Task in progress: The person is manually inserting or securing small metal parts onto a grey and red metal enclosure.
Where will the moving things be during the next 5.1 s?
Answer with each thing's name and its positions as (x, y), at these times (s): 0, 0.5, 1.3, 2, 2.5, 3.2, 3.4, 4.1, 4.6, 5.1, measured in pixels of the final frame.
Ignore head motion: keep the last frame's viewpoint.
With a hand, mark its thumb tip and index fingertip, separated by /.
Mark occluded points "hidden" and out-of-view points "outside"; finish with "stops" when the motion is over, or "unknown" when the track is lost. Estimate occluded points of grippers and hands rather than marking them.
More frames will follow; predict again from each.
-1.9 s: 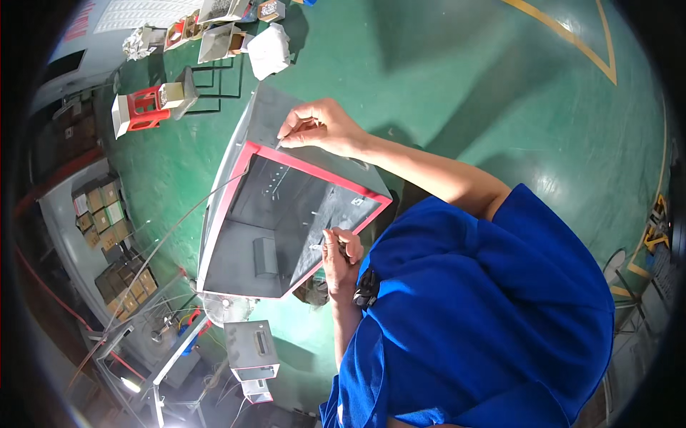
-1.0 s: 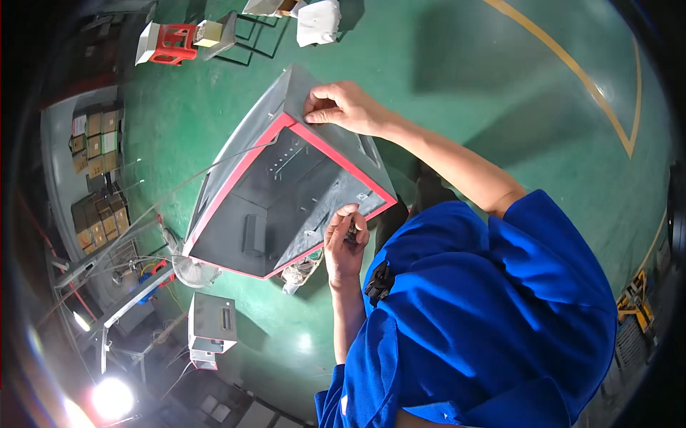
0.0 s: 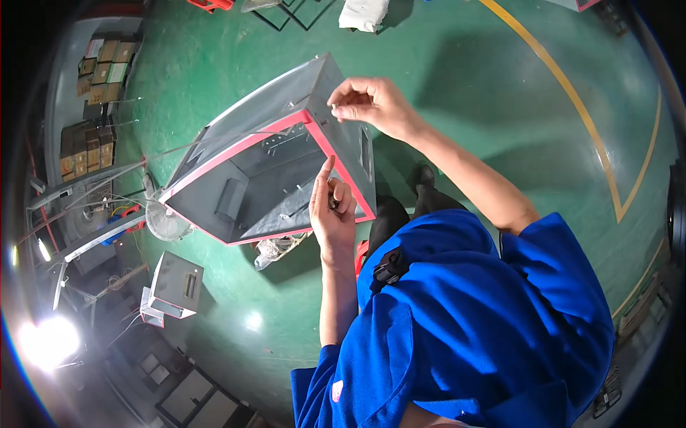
grey metal enclosure with red rim: (279, 160) (279, 163) (274, 160) (276, 156) (297, 173) (296, 216) (295, 250) (271, 249) stops
grey padded stool with metal legs: (277, 9) (277, 9) (277, 9) (277, 9) (277, 9) (277, 9) (277, 9) outside outside (352, 37)
yellow box of small plugs: outside outside outside outside outside outside outside outside outside (342, 24)
handful of small metal plugs: (334, 200) (341, 202) (337, 186) (366, 139) hidden hidden hidden hidden hidden hidden
left hand: (321, 178)/(332, 159) (329, 181)/(337, 165) (317, 174)/(318, 158) (353, 124)/(360, 116) (345, 97)/(349, 94) (339, 102)/(336, 101) (333, 110)/(334, 114) (341, 95)/(345, 91) (351, 109)/(354, 104) (395, 132)/(404, 130)
right hand: (337, 116)/(331, 110) (326, 109)/(327, 105) (302, 100)/(310, 98) (398, 81)/(407, 87) (435, 36)/(443, 42) outside outside outside (324, 4)/(327, 7) (373, 38)/(377, 42)

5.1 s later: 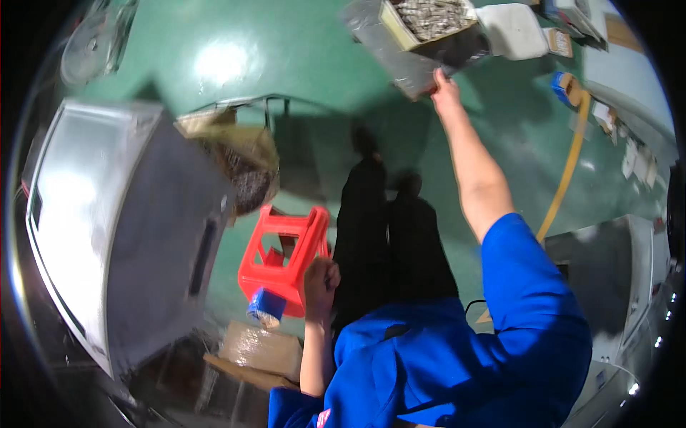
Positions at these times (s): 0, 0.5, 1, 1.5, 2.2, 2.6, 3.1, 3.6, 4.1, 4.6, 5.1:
grey padded stool with metal legs: (416, 48) (425, 130) (429, 217) (428, 241) (428, 241) (428, 241) (429, 244) (441, 240) stops
yellow box of small plugs: (429, 19) (458, 115) (464, 215) (443, 263) (448, 269) (446, 266) (451, 275) (446, 291) (471, 305) stops
blue box of small plugs: (265, 308) (265, 308) (263, 300) (265, 305) (384, 294) (416, 269) (438, 280) stops
handful of small metal plugs: hidden hidden hidden hidden hidden hidden hidden (314, 286) (317, 272) (384, 276) hidden
left hand: (322, 259)/(333, 267) (296, 323)/(310, 318) (274, 310)/(277, 309) (275, 312)/(275, 310) (361, 286)/(360, 286) (393, 252)/(386, 247) (381, 264)/(379, 263) (321, 273)/(330, 276) (330, 250)/(332, 264) (406, 247)/(404, 267) (413, 219)/(413, 226)
right hand: (433, 68)/(430, 71) (450, 159)/(451, 153) (449, 237)/(446, 233) (453, 290)/(451, 275) (456, 278)/(455, 270) (453, 269)/(453, 262) (452, 273)/(463, 262) (448, 279)/(458, 266) (434, 320)/(434, 322) (422, 330)/(421, 331) (423, 314)/(423, 315)

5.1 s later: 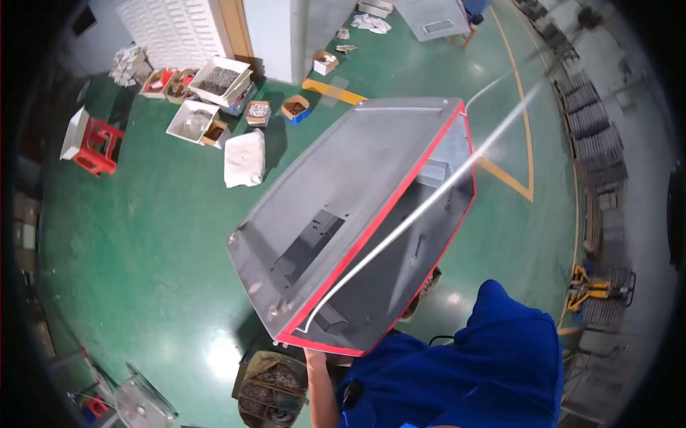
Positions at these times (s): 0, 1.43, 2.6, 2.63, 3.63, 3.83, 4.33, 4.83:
grey metal enclosure with red rim: (359, 225) (359, 225) (359, 225) (359, 225) (271, 277) (257, 285) (299, 315) (319, 328)
red plastic stool: hidden (382, 351) (421, 340) stops
handful of small metal plugs: hidden (343, 364) (386, 359) (388, 361) (314, 366) (294, 374) (344, 383) (389, 374)
left hand: (310, 329)/(315, 329) (343, 356)/(347, 352) (386, 350)/(384, 355) (386, 354)/(384, 358) (298, 360)/(311, 361) (276, 368)/(290, 369) (332, 373)/(340, 372) (384, 365)/(390, 356)
right hand: (447, 304)/(451, 303) (385, 365)/(383, 353) (393, 332)/(389, 331) (395, 330)/(391, 329) (412, 317)/(409, 315) (407, 317)/(404, 314) (412, 282)/(409, 279) (433, 305)/(428, 300)

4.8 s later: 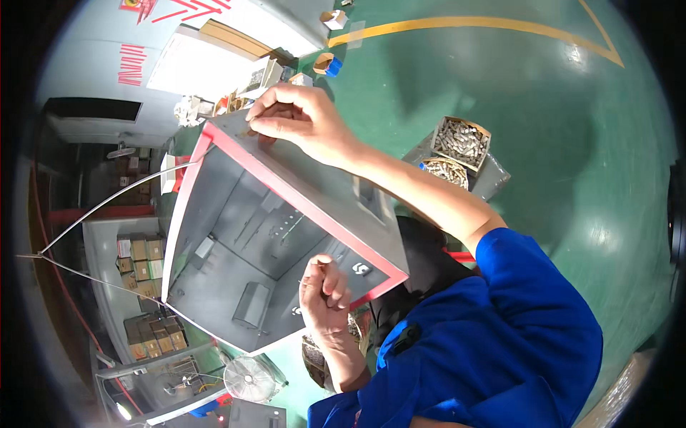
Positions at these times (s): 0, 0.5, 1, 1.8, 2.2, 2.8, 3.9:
grey metal enclosure with red rim: (279, 230) (273, 241) (273, 247) (253, 254) (261, 254) (264, 276) (270, 289)
handful of small metal plugs: (327, 291) (339, 303) (312, 282) (313, 246) (323, 247) (325, 289) (336, 294)
left hand: (308, 268)/(327, 258) (327, 273)/(346, 261) (294, 266)/(312, 256) (299, 245)/(300, 223) (307, 249)/(307, 229) (308, 289)/(307, 274) (326, 297)/(322, 280)
right hand: (258, 124)/(254, 121) (245, 138)/(250, 132) (416, 131)/(416, 126) (326, 249)/(322, 248) (236, 161)/(240, 156) (233, 203)/(231, 199) (346, 298)/(339, 299)

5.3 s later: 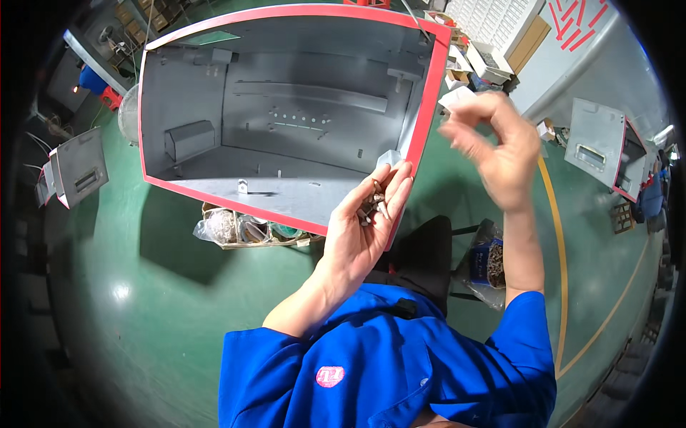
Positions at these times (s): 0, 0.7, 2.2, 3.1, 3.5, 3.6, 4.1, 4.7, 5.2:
grey metal enclosure with red rim: (295, 118) (280, 119) (259, 127) hidden hidden hidden (211, 52) stops
handful of small metal plugs: (373, 205) (322, 211) (307, 237) hidden hidden hidden hidden (479, 120) (477, 117)
left hand: (365, 181)/(384, 168) (313, 190)/(327, 173) (298, 214)/(307, 189) (484, 127)/(499, 133) (532, 117)/(544, 124) (539, 113)/(550, 121) (530, 82)/(544, 85) (481, 113)/(488, 117) (480, 109)/(481, 113)
right hand: (445, 133)/(449, 120) (421, 40)/(424, 39) (372, 91)/(380, 95) (493, 145)/(497, 142) (559, 123)/(561, 127) (564, 118)/(565, 122) (550, 72)/(551, 70) (517, 81)/(514, 75) (522, 82)/(526, 83)

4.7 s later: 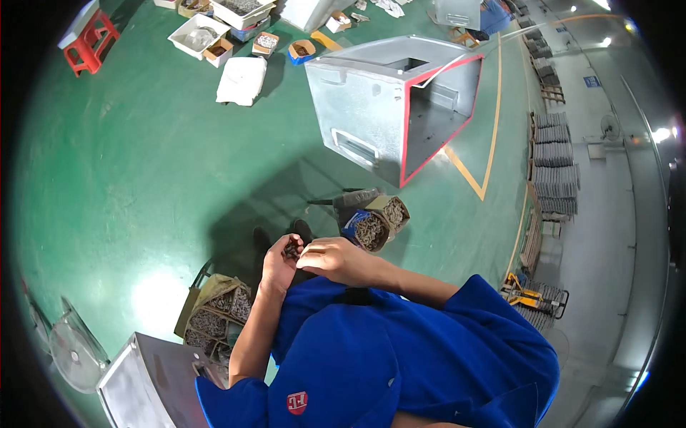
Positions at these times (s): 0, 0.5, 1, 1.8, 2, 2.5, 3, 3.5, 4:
grey metal enclosure with red rim: (394, 105) (394, 105) (394, 105) (394, 105) (347, 146) (339, 150) (338, 139) (341, 133) (341, 144)
handful of small metal plugs: (290, 250) (287, 248) (316, 228) (320, 222) (315, 223) (299, 227) (277, 228) (261, 230) (298, 211)
left hand: (286, 236)/(294, 237) (282, 228)/(287, 239) (322, 203)/(331, 201) (311, 192)/(319, 215) (307, 194)/(317, 212) (296, 197)/(300, 202) (272, 200)/(278, 199) (251, 205)/(259, 203) (288, 186)/(293, 183)
right hand: (310, 269)/(305, 265) (314, 264)/(316, 255) (363, 250)/(363, 243) (389, 241)/(388, 236) (390, 239)/(391, 235) (396, 234)/(395, 230) (434, 188)/(431, 187) (468, 153)/(466, 148) (457, 145)/(453, 144)

